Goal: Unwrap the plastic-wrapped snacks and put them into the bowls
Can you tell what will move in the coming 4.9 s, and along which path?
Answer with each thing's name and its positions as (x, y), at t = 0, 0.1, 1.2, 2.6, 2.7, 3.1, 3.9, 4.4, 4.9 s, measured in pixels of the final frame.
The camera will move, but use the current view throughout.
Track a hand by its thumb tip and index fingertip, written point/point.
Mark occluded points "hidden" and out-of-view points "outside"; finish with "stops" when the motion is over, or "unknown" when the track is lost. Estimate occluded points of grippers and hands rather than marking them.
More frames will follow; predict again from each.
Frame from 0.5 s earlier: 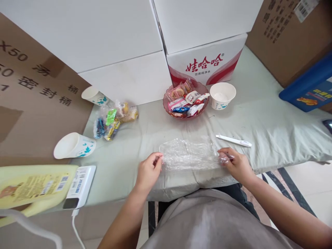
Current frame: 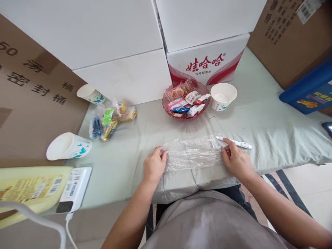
clear plastic wrap sheet: (192, 154) (191, 153) (189, 149) (181, 148) (182, 146) (182, 147) (197, 171) (180, 155) (177, 154)
left hand: (164, 153)/(163, 149) (163, 153)/(161, 150) (181, 159)/(180, 149) (151, 154)/(152, 151) (152, 150)/(152, 145) (182, 160)/(179, 145) (197, 180)/(198, 163) (184, 175)/(181, 160) (175, 161)/(172, 155)
right hand: (224, 149)/(223, 140) (222, 150)/(220, 140) (215, 134)/(215, 134) (212, 141)/(209, 140) (209, 137)/(208, 135) (190, 162)/(187, 143) (219, 188)/(211, 193) (177, 145)/(170, 140) (171, 142)/(167, 137)

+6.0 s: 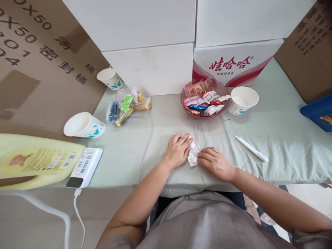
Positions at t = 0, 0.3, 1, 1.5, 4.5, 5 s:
clear plastic wrap sheet: (193, 154) (192, 154) (190, 145) (187, 145) hidden hidden
green-edged snack packet: (127, 103) (127, 103) (127, 103) (127, 103) hidden (201, 145)
white utility knife: (252, 149) (252, 149) (252, 149) (252, 149) (245, 146) (216, 140)
left hand: (189, 148)/(193, 139) (191, 152)/(196, 140) (189, 147)/(189, 142) (181, 140)/(182, 136) unknown
right hand: (201, 163)/(196, 162) (197, 162)/(195, 163) (191, 137)/(193, 137) (190, 145)/(188, 144) (247, 155)/(242, 152) (225, 147)/(217, 140)

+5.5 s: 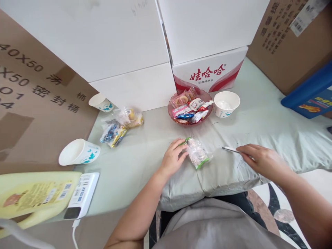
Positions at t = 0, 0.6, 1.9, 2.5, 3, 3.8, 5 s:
clear plastic wrap sheet: (199, 152) (177, 161) (194, 159) (189, 159) (189, 166) (199, 169) (192, 161)
green-edged snack packet: (197, 153) (195, 161) (180, 138) (184, 101) (180, 104) stops
white utility knife: (236, 151) (244, 143) stops
left hand: (186, 152)/(187, 147) (163, 165)/(157, 161) (176, 144)/(177, 129) (180, 110)/(182, 102) (171, 161)/(172, 153) (166, 189)/(168, 192) (164, 161)/(159, 158)
right hand: (242, 153)/(236, 151) (213, 168)/(206, 168) (212, 159)/(207, 155) (213, 159)/(207, 155) (208, 160)/(206, 144) (236, 187)/(228, 186) (221, 148)/(221, 141)

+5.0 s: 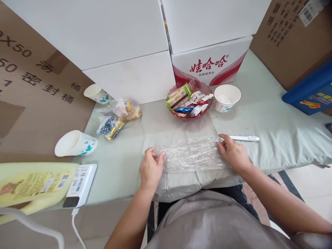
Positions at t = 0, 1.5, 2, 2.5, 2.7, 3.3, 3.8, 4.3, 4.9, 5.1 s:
clear plastic wrap sheet: (189, 155) (188, 154) (187, 149) (187, 148) (189, 153) (193, 161) (186, 152) (189, 152) (188, 153) (188, 158)
left hand: (162, 154)/(157, 151) (158, 175)/(162, 175) (160, 148)/(158, 145) (179, 162)/(176, 145) (176, 163)/(172, 148) (196, 185)/(196, 167) (190, 177)/(191, 165) (182, 149)/(183, 148) (181, 150)/(184, 141) (183, 153)/(188, 144)
right hand: (219, 143)/(219, 136) (224, 166)/(219, 166) (214, 139)/(215, 137) (203, 168)/(201, 145) (214, 178)/(210, 156) (207, 166)/(199, 161) (183, 143)/(178, 136) (187, 135)/(185, 131) (198, 167)/(193, 164) (196, 169)/(192, 170)

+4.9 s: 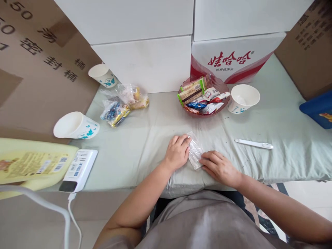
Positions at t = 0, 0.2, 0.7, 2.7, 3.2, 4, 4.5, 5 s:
white utility knife: (254, 144) (254, 144) (254, 144) (254, 144) (254, 144) (254, 144) (210, 141) (237, 145)
blue snack packet in plastic wrap: (112, 111) (112, 111) (112, 111) (112, 105) (110, 109) (194, 146) (192, 146) (192, 145)
left hand: (188, 147)/(192, 139) (190, 151)/(196, 142) (183, 148)/(190, 134) (126, 113)/(114, 103) (106, 112)/(105, 108) (191, 156)/(191, 145) (190, 154)/(181, 136) (187, 152)/(181, 135)
right hand: (205, 167)/(199, 163) (204, 169)/(198, 170) (192, 139)/(193, 140) unknown

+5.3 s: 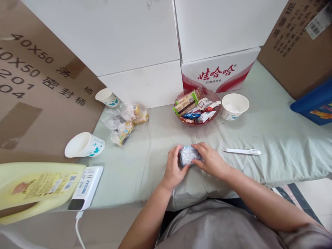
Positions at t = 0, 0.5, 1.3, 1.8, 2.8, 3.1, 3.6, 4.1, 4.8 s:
blue snack packet in plastic wrap: (189, 155) (191, 155) (183, 154) (191, 159) (199, 161) (199, 160) (198, 161) (200, 173) (205, 168)
left hand: (188, 162)/(180, 145) (187, 161)/(184, 146) (172, 153)/(169, 150) (183, 157)/(183, 152) (188, 159)/(187, 159) (188, 159)/(187, 159) (188, 161)/(187, 160) (197, 193)/(195, 193) (198, 183)/(200, 173)
right hand: (195, 158)/(192, 150) (208, 154)/(207, 153) (194, 161)/(189, 156) (192, 169)/(193, 155) (224, 168)/(224, 162) (227, 167)/(224, 162) (230, 164)/(226, 160) (240, 171)/(235, 165) (212, 189)/(213, 190)

